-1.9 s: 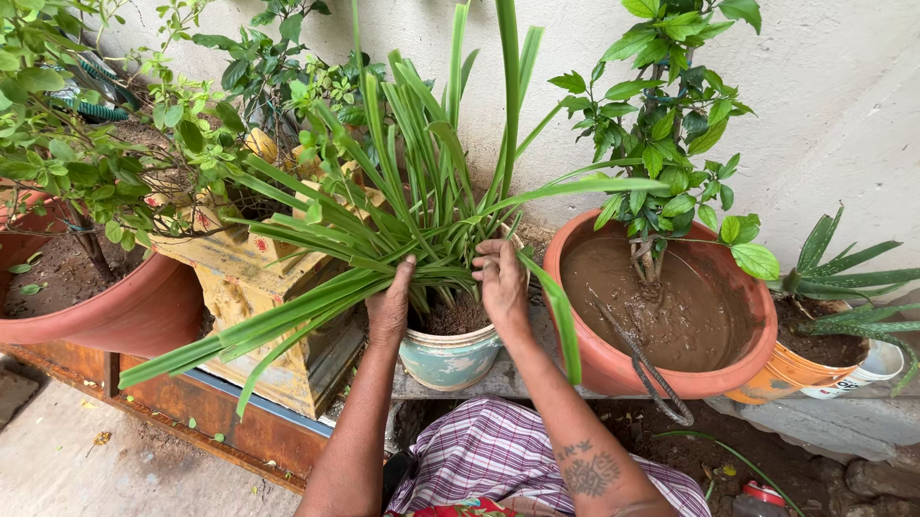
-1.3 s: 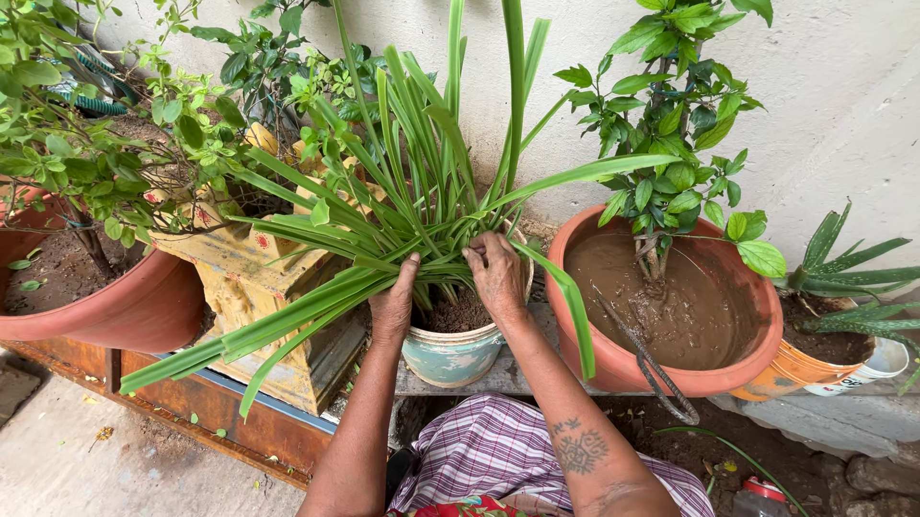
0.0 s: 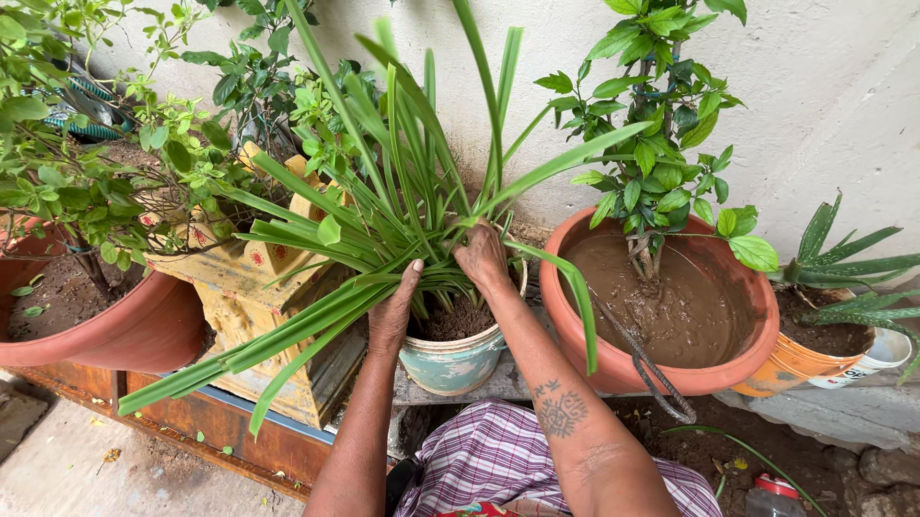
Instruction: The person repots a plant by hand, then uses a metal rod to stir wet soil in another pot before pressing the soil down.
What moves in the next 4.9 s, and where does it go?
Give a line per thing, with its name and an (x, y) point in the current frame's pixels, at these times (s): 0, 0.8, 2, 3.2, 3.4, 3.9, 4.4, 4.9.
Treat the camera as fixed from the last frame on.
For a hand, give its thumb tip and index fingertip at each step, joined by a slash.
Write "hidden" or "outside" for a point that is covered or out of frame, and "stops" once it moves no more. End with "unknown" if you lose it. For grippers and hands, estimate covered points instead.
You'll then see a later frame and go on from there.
long strap-leaved green plant: (421, 218) (421, 223) (392, 244) (408, 247) (407, 245) (405, 243) (399, 236) (392, 229)
left hand: (419, 265)/(407, 257) (421, 267)/(393, 252) (388, 265)/(382, 254) (390, 267)/(377, 255) (389, 268)/(378, 256) (395, 265)/(382, 256) (405, 262)/(397, 259) (422, 269)/(410, 264)
right hand: (449, 247)/(456, 231) (466, 219)/(472, 221) (418, 284)/(411, 266) (502, 275)/(498, 259) (500, 269)/(496, 260) (467, 247)/(527, 202) (436, 234)/(506, 169) (438, 220)/(455, 185)

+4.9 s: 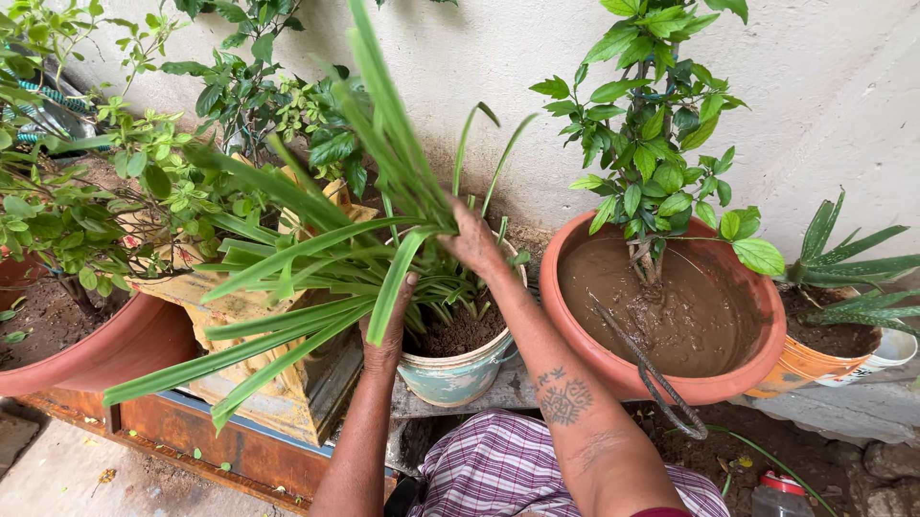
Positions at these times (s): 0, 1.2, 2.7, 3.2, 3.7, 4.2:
right hand: (428, 230)/(445, 192) (469, 234)/(468, 231) (477, 234)/(474, 229) (470, 235)/(466, 231) (465, 239)/(468, 231) (458, 243)/(452, 233)

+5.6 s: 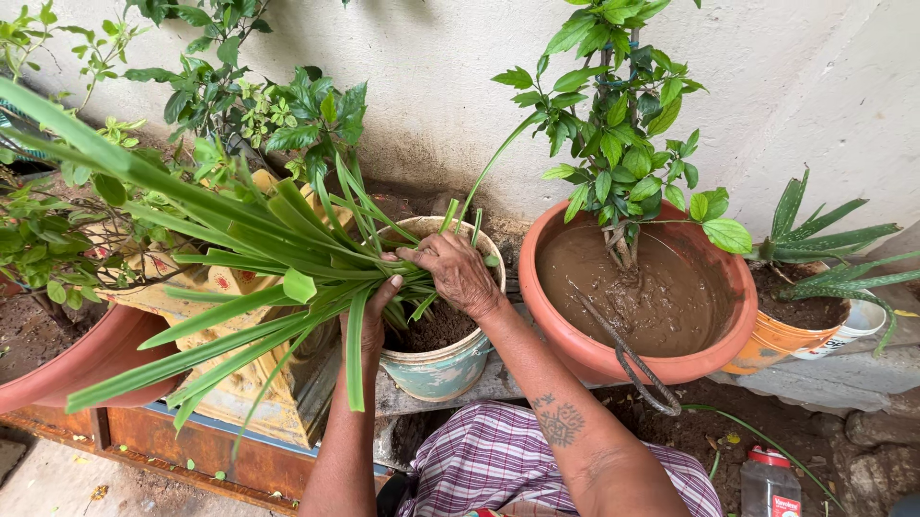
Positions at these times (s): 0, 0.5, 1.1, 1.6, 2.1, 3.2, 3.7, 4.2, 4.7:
long strap-leaved green plant: (331, 261) (332, 260) (331, 263) (334, 246) (449, 188) (513, 221) (517, 218) (470, 206) (433, 215)
left hand: (399, 281)/(383, 259) (400, 281)/(385, 261) (400, 284)/(384, 260) (414, 260)/(398, 248) (486, 225)/(424, 180) (372, 248)/(348, 226) (339, 179)/(345, 181) (317, 230)/(306, 220) (322, 242)/(317, 225)
right hand: (434, 261)/(398, 250) (388, 225)/(390, 219) (402, 266)/(390, 253) (420, 303)/(422, 230) (438, 336)/(447, 308) (414, 238)/(440, 231) (421, 252)/(437, 231) (378, 216)/(370, 195) (318, 216)/(314, 213)

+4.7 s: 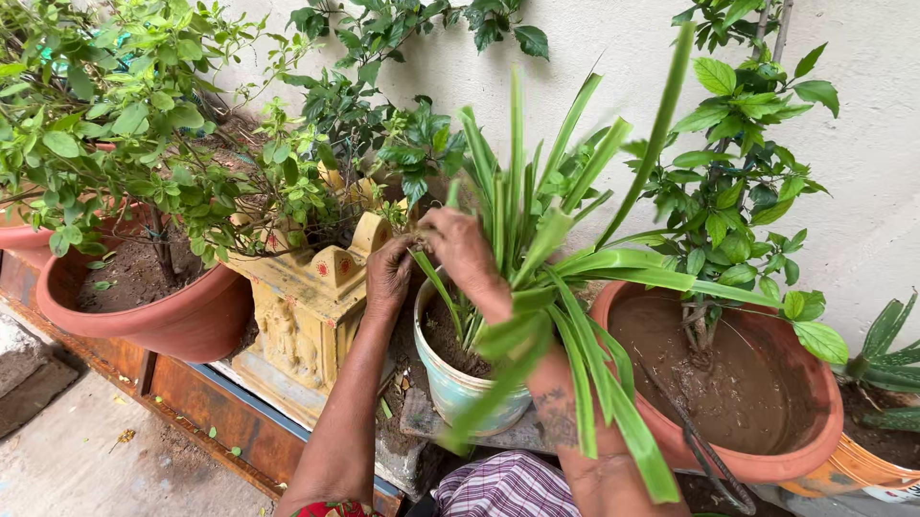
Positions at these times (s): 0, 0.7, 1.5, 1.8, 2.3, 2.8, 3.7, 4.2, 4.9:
long strap-leaved green plant: (525, 251) (534, 247) (528, 258) (534, 258) (505, 261) (505, 261) (502, 260) (502, 259) (504, 249)
left hand: (415, 251)/(415, 235) (406, 256)/(400, 233) (501, 259)/(496, 260) (441, 283)/(435, 278) (432, 315)/(435, 303) (376, 316)/(369, 290) (452, 257)/(440, 244) (352, 299)/(357, 289) (496, 291)/(472, 266)
right hand: (424, 227)/(421, 224) (447, 225)/(449, 227) (474, 357)/(460, 343) (521, 330)/(508, 324) (532, 374)/(523, 361) (553, 345)/(565, 335) (578, 259)/(582, 246) (615, 347)/(611, 335) (537, 354)/(575, 346)

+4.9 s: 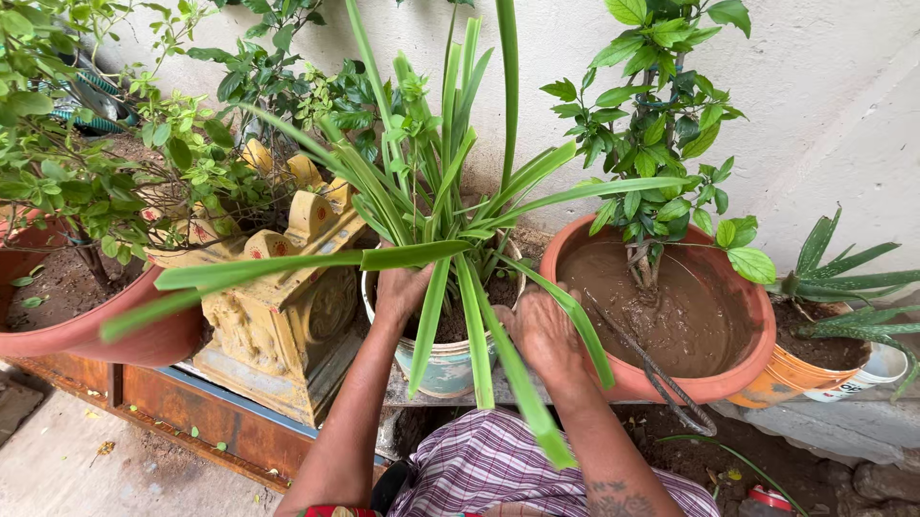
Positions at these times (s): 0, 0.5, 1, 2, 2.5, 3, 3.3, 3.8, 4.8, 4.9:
long strap-leaved green plant: (443, 215) (446, 200) (458, 181) (474, 187) (480, 185) (480, 182) (481, 181) (459, 188) (450, 227) (450, 227)
metal rod with looped handle: (651, 372) (651, 372) (651, 372) (651, 372) (651, 372) (651, 372) (651, 372) (651, 372) (676, 362) (690, 359)
left hand: (446, 260)/(421, 239) (445, 249)/(418, 211) (473, 239)/(455, 207) (368, 174)/(366, 176) (349, 157)/(350, 153) (384, 180)/(380, 178) (392, 171)/(387, 176) (406, 192)/(404, 196) (497, 288)/(487, 254) (496, 288)/(486, 261)
right hand: (494, 316)/(530, 302) (454, 231)/(508, 195) (435, 221)/(457, 180) (453, 216)/(465, 193) (453, 218)/(464, 193) (454, 219)/(465, 198) (455, 217)/(468, 194) (443, 216)/(454, 189) (652, 362)/(660, 368) (677, 363)/(674, 364)

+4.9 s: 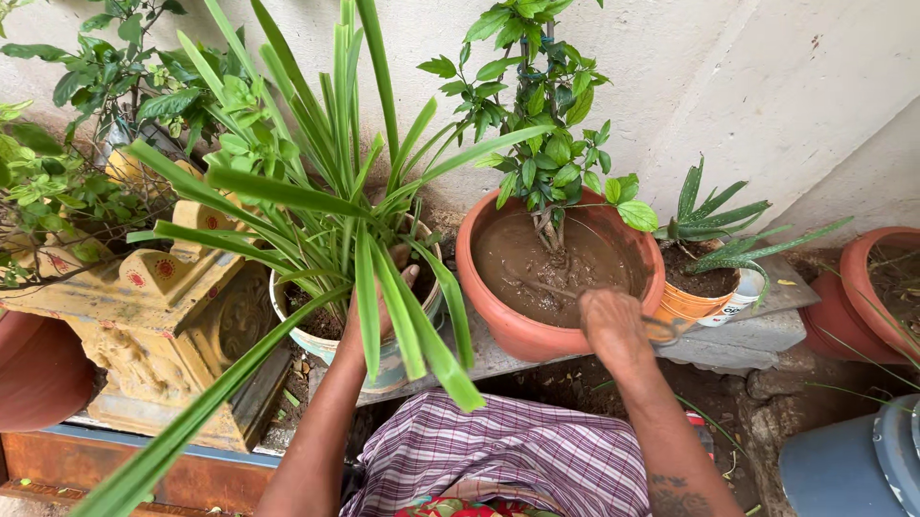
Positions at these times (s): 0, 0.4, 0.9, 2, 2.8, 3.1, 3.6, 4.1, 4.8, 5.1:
metal rod with looped handle: (599, 306) (642, 293) (661, 333) (654, 305) (693, 286) (594, 283) (675, 291) (677, 298) (629, 285) (619, 280)
left hand: (415, 271)/(401, 245) (437, 292)/(423, 265) (438, 292)/(422, 268) (441, 287)/(421, 265) (443, 286)/(424, 271) stops
right hand: (593, 312)/(591, 314) (641, 306)/(636, 293) (672, 338)/(670, 322) (665, 313)/(650, 294) (686, 288)/(682, 290) (589, 287)/(589, 286) (659, 289)/(663, 293) (660, 296)/(660, 298) (606, 282)/(604, 288) (604, 270)/(603, 277)

